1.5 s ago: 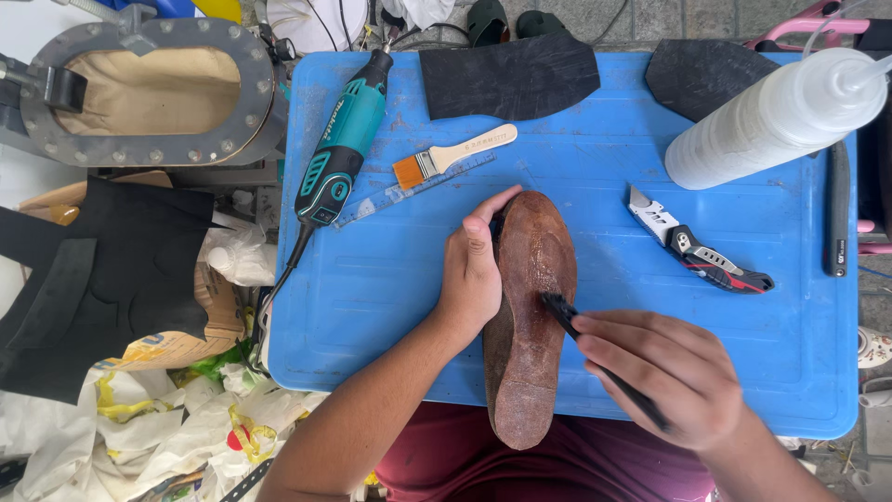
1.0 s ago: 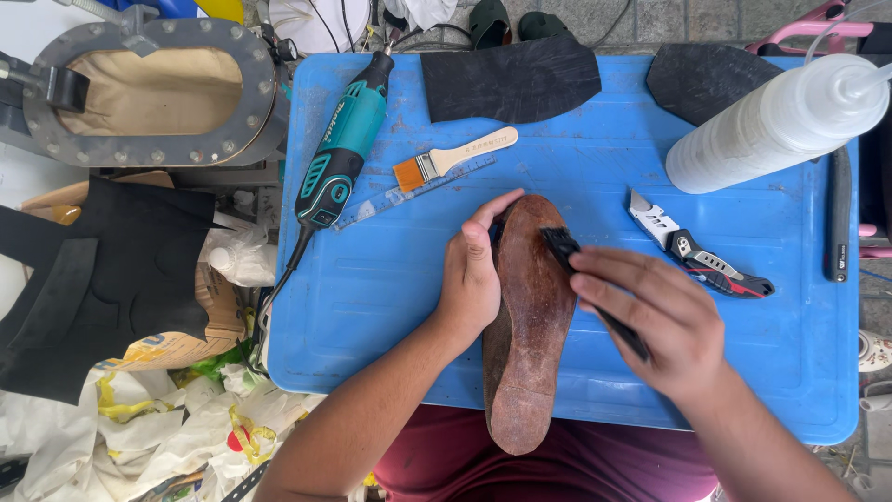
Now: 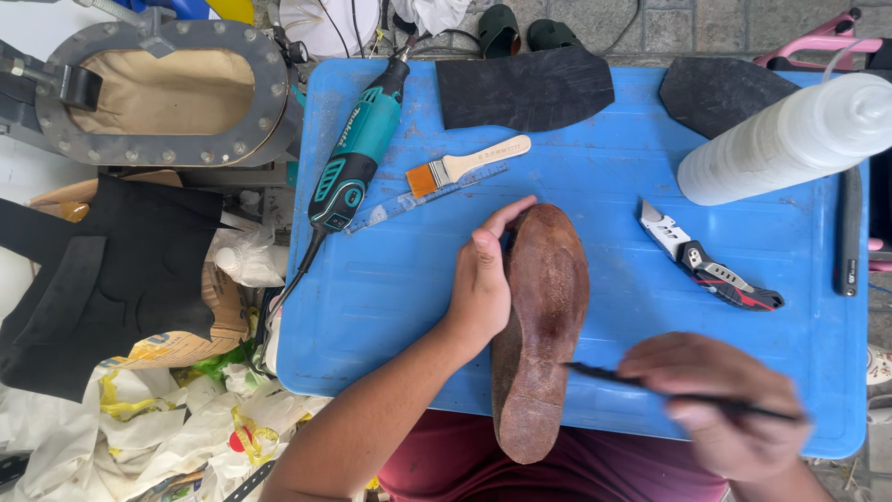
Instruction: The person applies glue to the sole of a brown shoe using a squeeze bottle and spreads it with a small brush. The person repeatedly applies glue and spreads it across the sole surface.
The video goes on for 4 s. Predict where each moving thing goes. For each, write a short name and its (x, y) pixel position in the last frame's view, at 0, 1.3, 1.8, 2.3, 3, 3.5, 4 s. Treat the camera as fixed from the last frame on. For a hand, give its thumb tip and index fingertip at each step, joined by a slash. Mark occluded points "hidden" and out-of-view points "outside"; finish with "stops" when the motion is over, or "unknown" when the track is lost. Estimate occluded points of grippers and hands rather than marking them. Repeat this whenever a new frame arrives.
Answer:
brown shoe: (539, 332) outside outside hidden hidden hidden outside
small black brush: (680, 392) outside hidden hidden (798, 307) (800, 316) (736, 263)
crumpled white cloth: hidden hidden hidden hidden (495, 241) (456, 337) (611, 282)
left hand: (478, 236)/(531, 202) outside (554, 239)/(575, 237) (411, 200)/(421, 194) (496, 254)/(475, 232) (449, 317)/(427, 297) (563, 276)/(540, 253)
right hand: (666, 406)/(655, 375) outside outside outside (820, 314)/(805, 293) (856, 327)/(833, 307) (809, 284)/(763, 252)

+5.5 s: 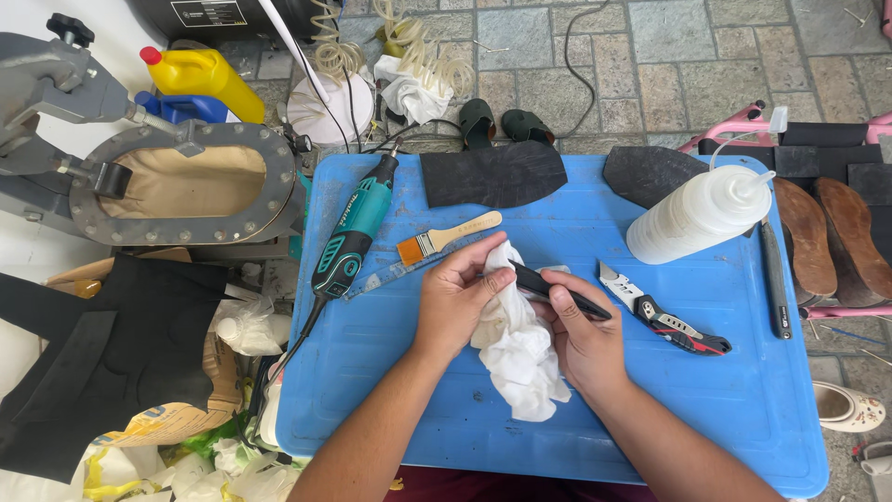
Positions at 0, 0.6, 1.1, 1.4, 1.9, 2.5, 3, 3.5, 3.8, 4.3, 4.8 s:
small black brush: (557, 290) (542, 296) (544, 304) (549, 302) (547, 303) (551, 301) (544, 315) (535, 312) (540, 306) (510, 350) (835, 419)
crumpled white cloth: (519, 339) (523, 358) (533, 367) (532, 365) (535, 360) (522, 349) (527, 366) (540, 380) (532, 371) (477, 396) hidden
left hand: (511, 273)/(505, 238) (527, 299)/(530, 276) (532, 291)/(531, 274) (536, 279)/(530, 274) (530, 275)/(523, 271) (493, 267)/(501, 266) (523, 304)/(527, 289) (516, 292)/(512, 283) (521, 296)/(518, 277) (468, 337)/(465, 337) (409, 370)/(405, 373)
right hand: (560, 289)/(547, 274) (533, 311)/(536, 299) (533, 314)/(538, 317) (538, 313)/(533, 323) (537, 315)/(529, 326) (548, 314)/(528, 322) (534, 324)/(530, 332) (540, 331)/(515, 328) (539, 324)/(525, 331) (520, 366)/(523, 368) (829, 438)/(799, 429)

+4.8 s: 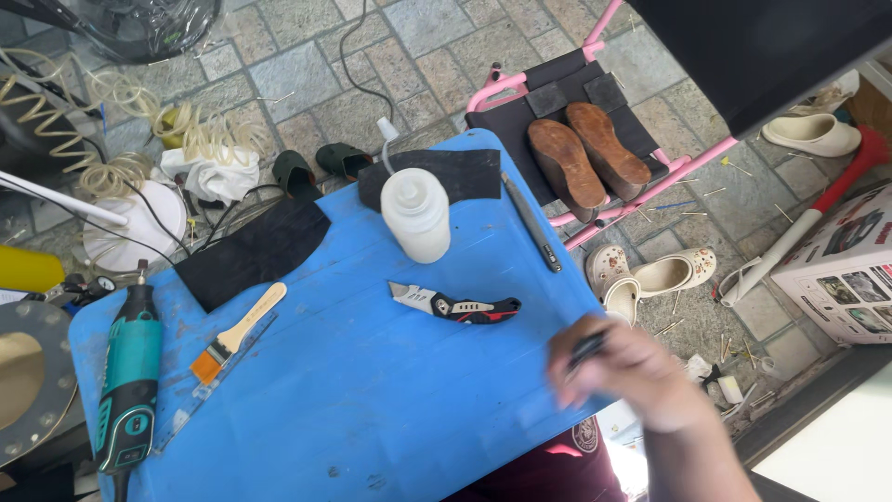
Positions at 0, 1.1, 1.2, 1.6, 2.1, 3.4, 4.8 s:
brown shoe: (566, 167) (622, 191) (627, 216) (651, 269) (644, 265) (671, 175) (520, 394)
small black brush: (588, 347) (666, 283) (682, 322) (706, 393) (703, 372) (709, 276) (666, 201)
left hand: (292, 475)/(294, 477) (418, 444)/(421, 444) (457, 407)/(464, 398) (646, 298)/(551, 191) (588, 238)/(553, 191) (564, 363)/(569, 369) (513, 361)/(506, 322)
right hand: (586, 370)/(571, 369) (619, 266)/(671, 234) (629, 297)/(689, 263) (639, 357)/(709, 319) (636, 343)/(697, 303) (673, 251)/(724, 232) (636, 193)/(635, 196)

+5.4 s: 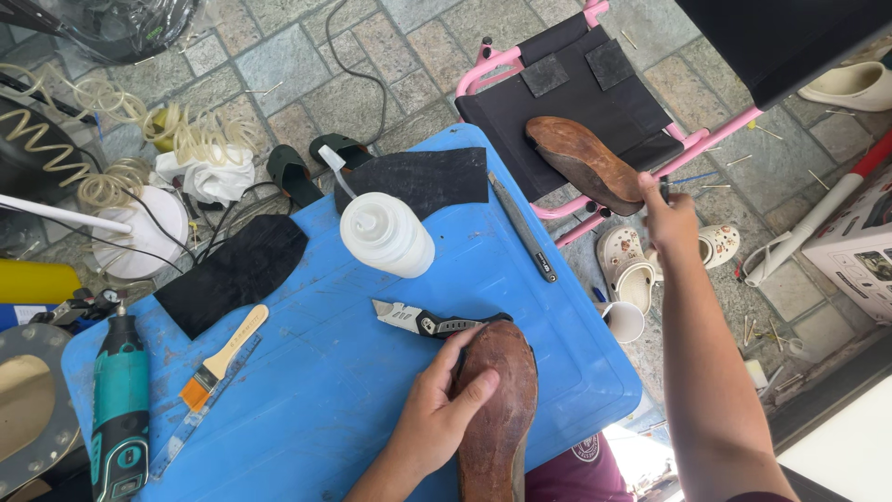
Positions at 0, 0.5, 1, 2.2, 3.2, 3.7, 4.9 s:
brown shoe: (495, 416) (424, 435) (371, 422) (332, 419) (330, 412) (323, 425) (373, 407)
brown shoe: (585, 163) (545, 238) stops
small black brush: (663, 190) (547, 355) (414, 343) (375, 399) (440, 311) (447, 267) (472, 293)
white squeeze glue bottle: (386, 236) (386, 236) (386, 236) (386, 236) (386, 236) (434, 198) (381, 276)
left hand: (492, 371)/(486, 326) (391, 365)/(415, 324) (273, 427)/(299, 408) outside/(282, 423) (341, 481)/(290, 415) outside/(269, 435) (295, 366)/(340, 335)
right hand: (646, 175)/(669, 195) (512, 374)/(497, 316) (386, 335)/(389, 341) (389, 419)/(331, 382) (475, 248)/(410, 254) (491, 196)/(418, 192) (422, 289)/(430, 220)

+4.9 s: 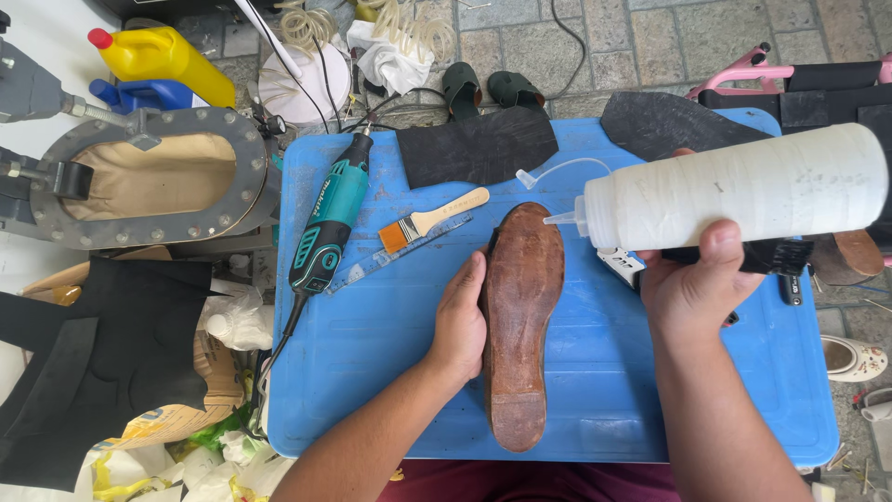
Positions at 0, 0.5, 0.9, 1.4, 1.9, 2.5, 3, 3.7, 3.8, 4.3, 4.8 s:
small black brush: (753, 257) (714, 256) (722, 254) (717, 256) (718, 261) (714, 264) (708, 275) (703, 292) (702, 295) (697, 305) (686, 317)
white squeeze glue bottle: (732, 191) (688, 192) (694, 186) (687, 187) (685, 193) (679, 194) (671, 208) (657, 227) (656, 229) (647, 242) (630, 260)
right hand: (722, 227)/(715, 173) (674, 220)/(690, 176) (676, 216)/(701, 172) (670, 218)/(695, 175) (670, 224)/(694, 178) (665, 225)/(694, 178) (656, 241)/(681, 189) (641, 265)/(676, 201) (641, 269)/(677, 203) (631, 286)/(658, 217) (617, 309)/(642, 226)

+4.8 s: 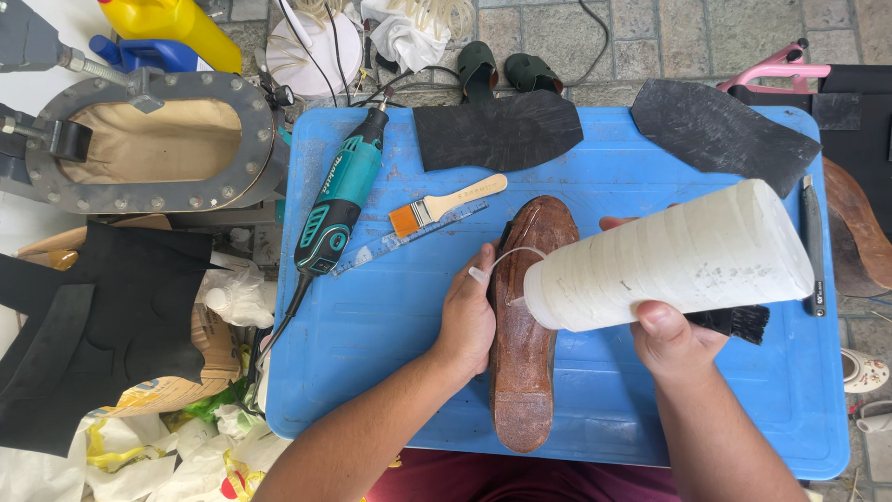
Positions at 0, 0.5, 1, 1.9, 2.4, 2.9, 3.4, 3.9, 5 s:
brown shoe: (528, 325) (529, 322) (525, 323) (507, 350) stops
small black brush: (722, 322) (709, 248) (719, 227) (672, 260) (649, 269) (623, 288) (627, 271) stops
white squeeze glue bottle: (669, 259) (731, 184) (760, 158) (762, 168) stops
left hand: (481, 247)/(519, 243) (482, 245)/(523, 243) (496, 242)/(521, 242) (506, 260)/(525, 241) (517, 267)/(529, 244) stops
right hand: (648, 310)/(677, 222) (802, 193)/(725, 180) (776, 174)/(677, 166) (661, 273)/(692, 250) (618, 265)/(621, 248) (598, 277)/(604, 259) (594, 264)/(600, 248) (603, 262)/(607, 248) (606, 264)/(604, 251)

